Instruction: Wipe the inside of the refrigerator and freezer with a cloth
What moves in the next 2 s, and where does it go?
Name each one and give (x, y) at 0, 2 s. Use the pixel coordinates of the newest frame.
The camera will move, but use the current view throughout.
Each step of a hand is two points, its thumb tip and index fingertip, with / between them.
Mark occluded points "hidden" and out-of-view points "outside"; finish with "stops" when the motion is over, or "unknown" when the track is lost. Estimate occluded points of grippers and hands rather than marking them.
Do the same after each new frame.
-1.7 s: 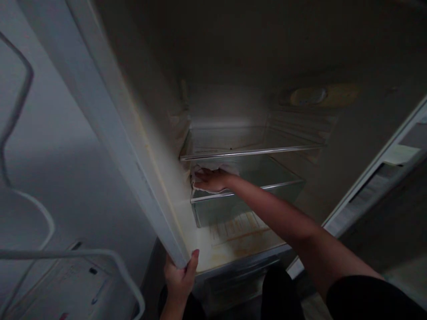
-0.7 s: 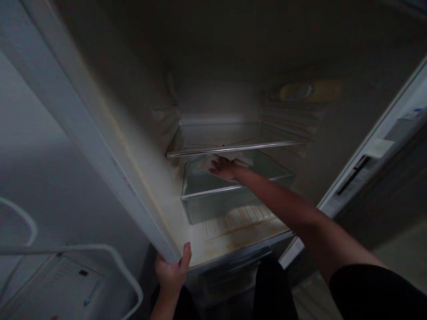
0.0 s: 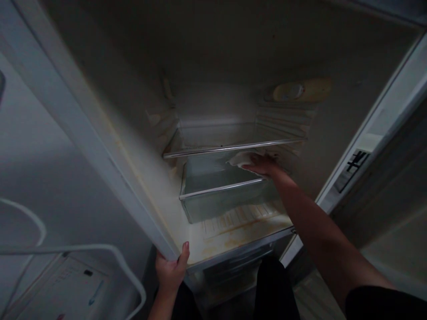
white cleaning cloth: (248, 161) (205, 220)
right hand: (243, 166)/(249, 157) (188, 235)/(185, 214)

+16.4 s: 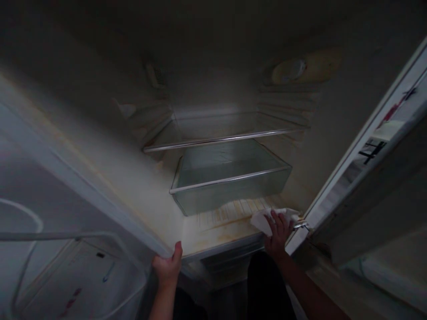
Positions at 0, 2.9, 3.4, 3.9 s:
white cleaning cloth: (274, 220) outside hidden hidden

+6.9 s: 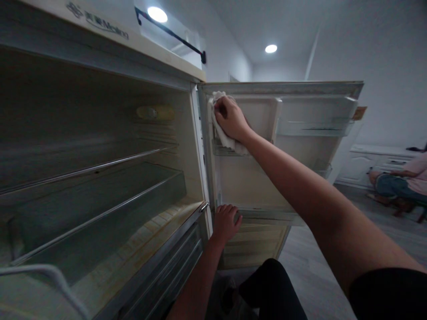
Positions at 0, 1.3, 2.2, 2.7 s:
white cleaning cloth: (225, 126) hidden (243, 147) (228, 163)

